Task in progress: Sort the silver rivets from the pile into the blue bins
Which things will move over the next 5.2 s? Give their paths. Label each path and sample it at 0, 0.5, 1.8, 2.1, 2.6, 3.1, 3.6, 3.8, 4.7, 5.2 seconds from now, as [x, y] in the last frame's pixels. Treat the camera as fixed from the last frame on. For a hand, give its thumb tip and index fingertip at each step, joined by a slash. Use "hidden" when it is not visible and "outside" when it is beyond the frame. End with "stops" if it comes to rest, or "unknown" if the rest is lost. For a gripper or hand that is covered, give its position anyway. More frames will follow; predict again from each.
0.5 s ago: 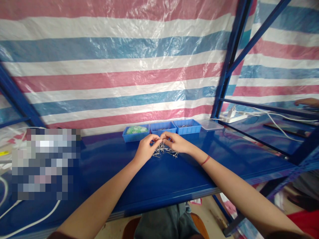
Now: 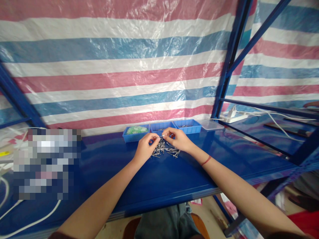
silver rivet: [162, 137] [175, 123] hidden hidden hidden hidden hidden hidden hidden hidden
silver rivet: hidden hidden [161, 139] [160, 135] [160, 137] [163, 129] [178, 122] hidden hidden hidden
silver rivet: hidden hidden [184, 163] [184, 163] [184, 163] [184, 163] [168, 159] [167, 155] [163, 138] [177, 124]
left hand: [159, 139]/[159, 139] [162, 144]/[163, 140] [160, 143]/[159, 138] [157, 137]/[155, 135] [158, 137]/[158, 137] [160, 142]/[160, 137] [170, 161]/[169, 163] [167, 150]/[167, 153] [162, 141]/[162, 141] [162, 142]/[162, 136]
right hand: [164, 137]/[163, 137] [178, 125]/[176, 124] [166, 140]/[166, 143] [165, 137]/[164, 138] [162, 139]/[160, 140] [169, 129]/[168, 129] [179, 126]/[178, 121] [173, 134]/[169, 133] [163, 139]/[163, 139] [178, 123]/[177, 127]

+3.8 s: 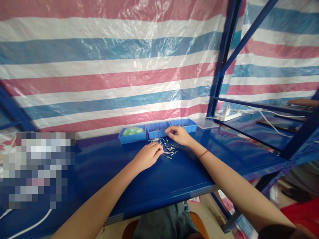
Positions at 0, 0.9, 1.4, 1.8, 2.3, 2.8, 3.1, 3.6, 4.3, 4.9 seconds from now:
silver rivet: [162, 156] [158, 139] [172, 124] hidden hidden hidden hidden hidden hidden hidden
silver rivet: hidden hidden hidden hidden hidden [158, 139] [158, 139] [168, 124] hidden hidden
silver rivet: hidden hidden hidden hidden [176, 171] [176, 171] [176, 171] [176, 171] [173, 155] [156, 139]
left hand: [163, 151]/[163, 154] [158, 141]/[158, 141] [158, 143]/[158, 136] [167, 156]/[168, 153] [160, 146]/[160, 147] [158, 142]/[159, 143] [158, 142]/[157, 142] [157, 141]/[155, 134] [171, 155]/[171, 156] [158, 141]/[160, 144]
right hand: [168, 134]/[165, 133] [159, 140]/[159, 139] [174, 123]/[173, 127] [170, 128]/[171, 135] [164, 137]/[164, 139] [158, 140]/[158, 141] [159, 140]/[159, 140] [169, 127]/[172, 131] [176, 125]/[175, 129] [158, 140]/[158, 141]

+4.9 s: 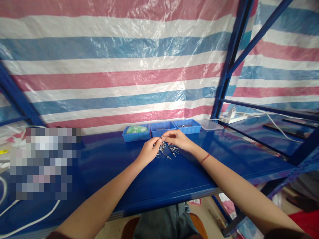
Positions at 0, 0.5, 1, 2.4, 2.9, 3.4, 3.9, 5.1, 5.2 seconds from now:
silver rivet: [162, 138] [161, 137] [183, 125] hidden hidden hidden hidden hidden hidden
silver rivet: hidden hidden hidden [161, 138] [160, 136] [175, 123] hidden hidden hidden
left hand: [161, 141]/[163, 143] [159, 140]/[160, 139] [166, 152]/[168, 151] [159, 138]/[160, 137] [158, 139]/[160, 139] [157, 141]/[160, 137] [162, 151]/[164, 151] [159, 141]/[160, 138] [160, 141]/[160, 139]
right hand: [162, 139]/[162, 140] [163, 139]/[162, 139] [185, 123]/[184, 130] [162, 141]/[162, 141] [163, 139]/[162, 137] [177, 125]/[177, 127] [174, 129]/[173, 130] [160, 140]/[160, 141] [160, 140]/[161, 141]

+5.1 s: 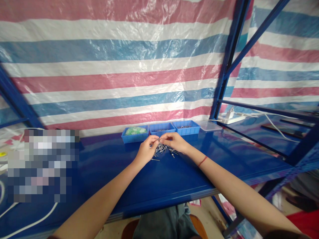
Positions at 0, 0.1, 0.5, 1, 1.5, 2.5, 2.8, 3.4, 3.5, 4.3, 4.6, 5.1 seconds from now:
silver rivet: hidden hidden hidden hidden hidden [160, 140] [160, 140] [160, 138] [160, 138] [175, 126] hidden hidden
left hand: [158, 142]/[159, 139] [159, 142]/[160, 140] [159, 143]/[158, 143] [159, 142]/[158, 137] [166, 160]/[163, 142] [159, 142]/[160, 141] [159, 140]/[160, 141] [157, 140]/[158, 139] [157, 140]/[158, 139] [164, 154]/[164, 153] [163, 152]/[163, 152] [161, 147]/[161, 148]
right hand: [159, 141]/[160, 142] [159, 141]/[160, 142] [160, 139]/[159, 140] [165, 135]/[165, 138] [173, 139]/[177, 141] [161, 144]/[160, 144] [160, 144]/[159, 145] [163, 138]/[163, 138] [163, 138]/[163, 137] [179, 129]/[176, 128] [169, 139]/[166, 141] [169, 142]/[164, 143]

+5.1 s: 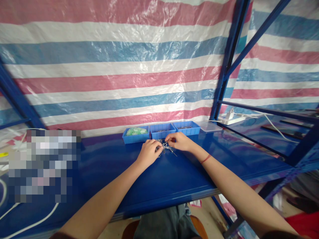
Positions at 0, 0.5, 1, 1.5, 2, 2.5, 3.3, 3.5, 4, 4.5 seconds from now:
silver rivet: hidden [161, 139] [160, 139] [176, 124] hidden hidden hidden hidden hidden hidden
silver rivet: hidden hidden hidden hidden hidden [158, 139] [159, 138] [159, 137] [181, 128] hidden
left hand: [162, 147]/[162, 149] [159, 141]/[161, 143] [159, 142]/[160, 141] [166, 150]/[166, 142] [167, 155]/[167, 156] [159, 141]/[160, 143] [159, 141]/[160, 141] [158, 140]/[158, 139] [165, 151]/[166, 147] [165, 151]/[165, 153]
right hand: [169, 143]/[165, 143] [162, 141]/[161, 141] [163, 141]/[162, 141] [178, 126]/[177, 131] [174, 129]/[175, 136] [161, 142]/[159, 141] [161, 139]/[158, 138] [162, 138]/[159, 138] [182, 123]/[179, 130] [166, 139]/[168, 144]

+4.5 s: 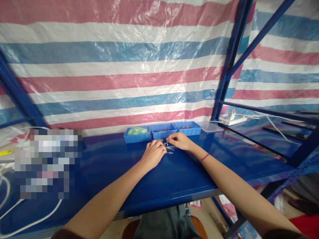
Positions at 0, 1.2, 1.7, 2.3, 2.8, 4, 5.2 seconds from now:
silver rivet: hidden [162, 139] [163, 138] [182, 124] hidden hidden hidden
silver rivet: hidden hidden hidden hidden [165, 139] [164, 131] hidden
left hand: [167, 151]/[166, 153] [160, 139]/[161, 139] [159, 140]/[160, 141] [163, 153]/[162, 153] [160, 144]/[161, 146] [160, 141]/[159, 137] [163, 143]/[162, 147]
right hand: [168, 139]/[169, 144] [164, 142]/[163, 143] [164, 139]/[166, 140] [181, 126]/[182, 125] [168, 141]/[165, 139] [168, 132]/[168, 136] [163, 146]/[162, 145]

